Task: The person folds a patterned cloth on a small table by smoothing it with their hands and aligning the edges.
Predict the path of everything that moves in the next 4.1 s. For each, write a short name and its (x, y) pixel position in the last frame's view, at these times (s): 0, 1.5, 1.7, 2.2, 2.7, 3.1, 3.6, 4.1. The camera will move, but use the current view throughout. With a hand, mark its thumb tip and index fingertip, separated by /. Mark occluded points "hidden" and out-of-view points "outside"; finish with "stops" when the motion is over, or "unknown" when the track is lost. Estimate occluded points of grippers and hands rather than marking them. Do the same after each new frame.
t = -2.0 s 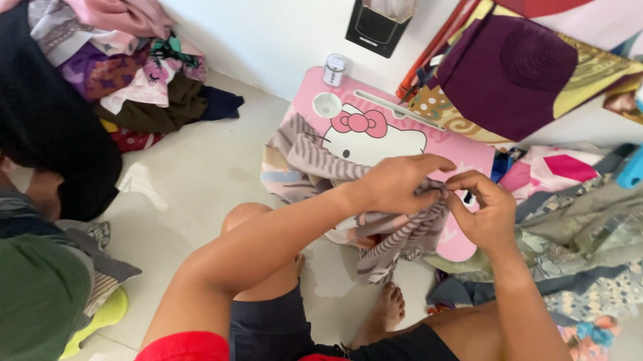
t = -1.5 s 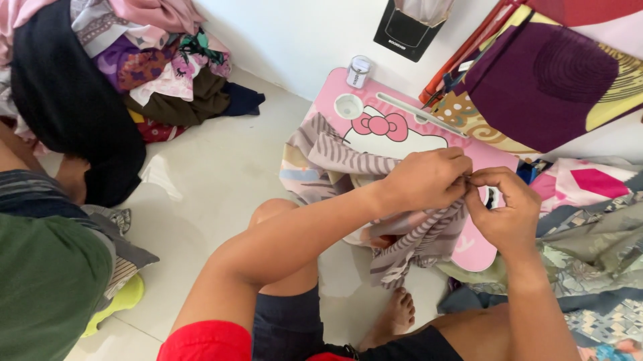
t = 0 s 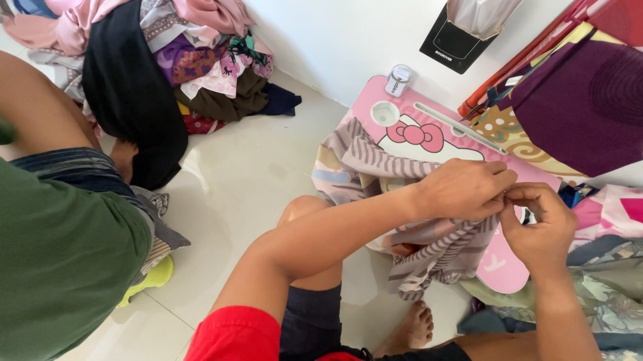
mauve patterned scarf with striped border: (412, 221) (417, 212) (412, 213) (397, 218) (404, 221) (422, 225) (429, 203) (421, 201)
left hand: (496, 194)/(497, 186) (485, 164)/(489, 152) (480, 156)/(480, 144) (489, 207)/(492, 203) (498, 209)/(506, 204) (504, 197)/(514, 190) (478, 139)/(487, 134) (485, 138)/(491, 132)
right hand: (507, 199)/(509, 196) (477, 247)/(476, 245) (472, 235)/(461, 238) (491, 215)/(498, 213) (503, 206)/(513, 204) (489, 201)/(494, 198) (493, 200)/(503, 206) (456, 200)/(462, 190)

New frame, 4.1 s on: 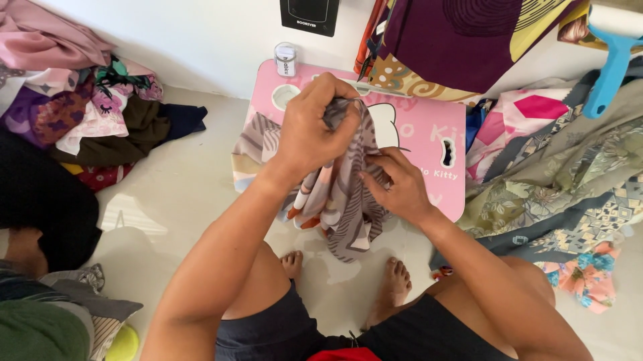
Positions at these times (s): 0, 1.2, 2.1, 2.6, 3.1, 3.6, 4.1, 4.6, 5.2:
mauve patterned scarf with striped border: (327, 186) (329, 179) (371, 188) (349, 184) (346, 199) (338, 199) (328, 191) (329, 190) (336, 187)
left hand: (352, 106)/(353, 99) (276, 103)/(279, 98) (285, 131)/(286, 131) (322, 129)/(321, 104) (386, 166)/(395, 151) (374, 156)/(378, 150) (360, 141)/(364, 138) (346, 133)/(353, 128) (347, 132)/(356, 128)
right hand: (364, 168)/(366, 156) (413, 181)/(413, 176) (493, 143)/(496, 134) (426, 150)/(428, 141) (394, 165)/(398, 160) (391, 168)/(388, 165) (380, 180)/(380, 182) (384, 183)/(381, 179) (377, 177)/(388, 171)

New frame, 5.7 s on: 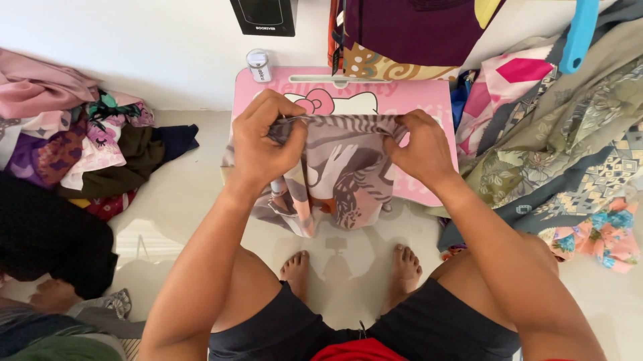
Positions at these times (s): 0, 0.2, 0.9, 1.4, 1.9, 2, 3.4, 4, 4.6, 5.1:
mauve patterned scarf with striped border: (327, 172) (332, 166) (334, 165) (324, 162) (312, 158) (310, 158) (307, 160) (295, 161) (287, 159) (298, 157)
left hand: (299, 118)/(305, 115) (289, 109)/(293, 106) (277, 121)/(282, 118) (253, 103)/(256, 99) (240, 98)/(244, 98) (237, 98)/(238, 101) (233, 92)/(233, 100) (218, 91)/(218, 100) (204, 89)/(205, 90) (210, 91)/(211, 96)
right hand: (388, 140)/(396, 123) (399, 133)/(403, 116) (439, 116)/(431, 114) (427, 132)/(424, 128) (410, 130)/(412, 130) (417, 126)/(407, 120) (389, 134)/(392, 135) (372, 150)/(387, 153) (376, 147)/(386, 141) (396, 128)/(404, 127)

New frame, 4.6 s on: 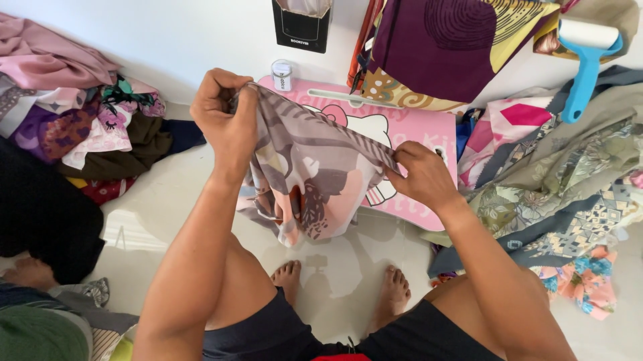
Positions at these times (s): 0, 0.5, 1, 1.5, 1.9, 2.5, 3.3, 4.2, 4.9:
mauve patterned scarf with striped border: (306, 165) (318, 164) (305, 169) (301, 166) (301, 165) (315, 164) (330, 162) (337, 163) (388, 195)
left hand: (246, 87)/(248, 88) (250, 90)/(251, 95) (255, 91)/(258, 93) (247, 93)/(250, 98) (244, 90)/(244, 95) (228, 87)/(227, 93) (243, 84)/(238, 83) (256, 86)/(249, 88) (264, 145)/(255, 146)
right hand: (388, 166)/(397, 162) (411, 151)/(418, 151) (382, 171)/(385, 169) (382, 166)/(384, 166) (385, 164)/(388, 164) (428, 153)/(438, 151) (457, 148)/(464, 143) (467, 137)/(475, 132) (564, 166)/(582, 160)

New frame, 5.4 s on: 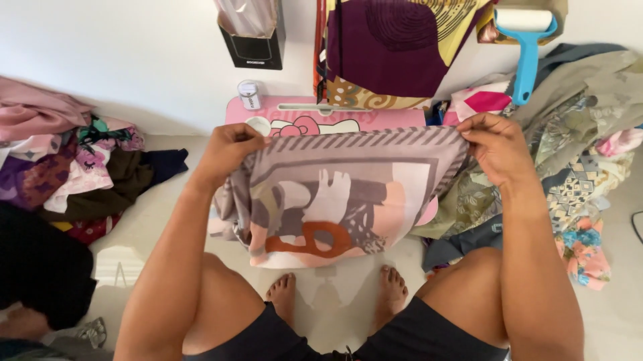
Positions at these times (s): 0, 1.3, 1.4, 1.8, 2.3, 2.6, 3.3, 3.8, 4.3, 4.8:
mauve patterned scarf with striped border: (337, 193) (299, 200) (297, 199) (291, 204) (288, 208) (295, 210) (293, 210) (287, 216) stops
left hand: (269, 141)/(262, 145) (245, 142)/(254, 130) (251, 140)/(258, 127) (299, 138)/(300, 127) (325, 147)/(309, 135) (325, 157)/(301, 119) (331, 158)/(335, 149) (335, 162)/(339, 155) (346, 174)/(348, 167) (350, 184)/(353, 179)
right hand: (462, 132)/(462, 127) (359, 143)/(358, 133) (353, 144)/(352, 134) (335, 149)/(328, 140) (323, 141)/(327, 145) (325, 148)/(330, 146) (339, 158)/(343, 151) (342, 165)/(346, 156) (350, 173)/(353, 168) (354, 181)/(358, 177)

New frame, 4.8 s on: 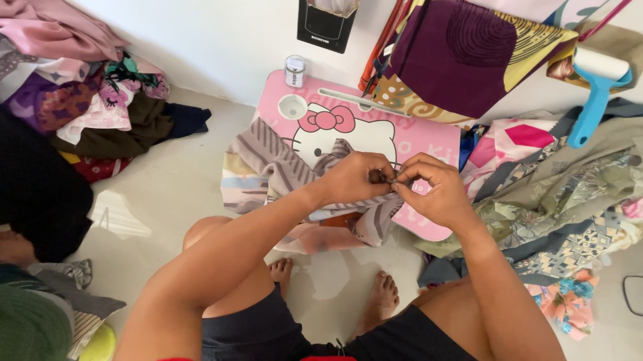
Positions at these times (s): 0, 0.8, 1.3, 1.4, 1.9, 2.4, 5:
mauve patterned scarf with striped border: (316, 204) (330, 206) (337, 211) (339, 211) (424, 213) (415, 228) (375, 183)
left hand: (388, 187)/(392, 183) (404, 177)/(405, 173) (406, 191)/(405, 188) (399, 203)/(397, 199) (344, 208)/(335, 206) (382, 197)/(371, 178) (228, 101)/(227, 98)
right hand: (394, 185)/(399, 182) (414, 178)/(418, 175) (436, 181)/(440, 180) (448, 184)/(452, 181) (555, 184)/(568, 180) (491, 193)/(500, 190) (564, 175)/(568, 168)

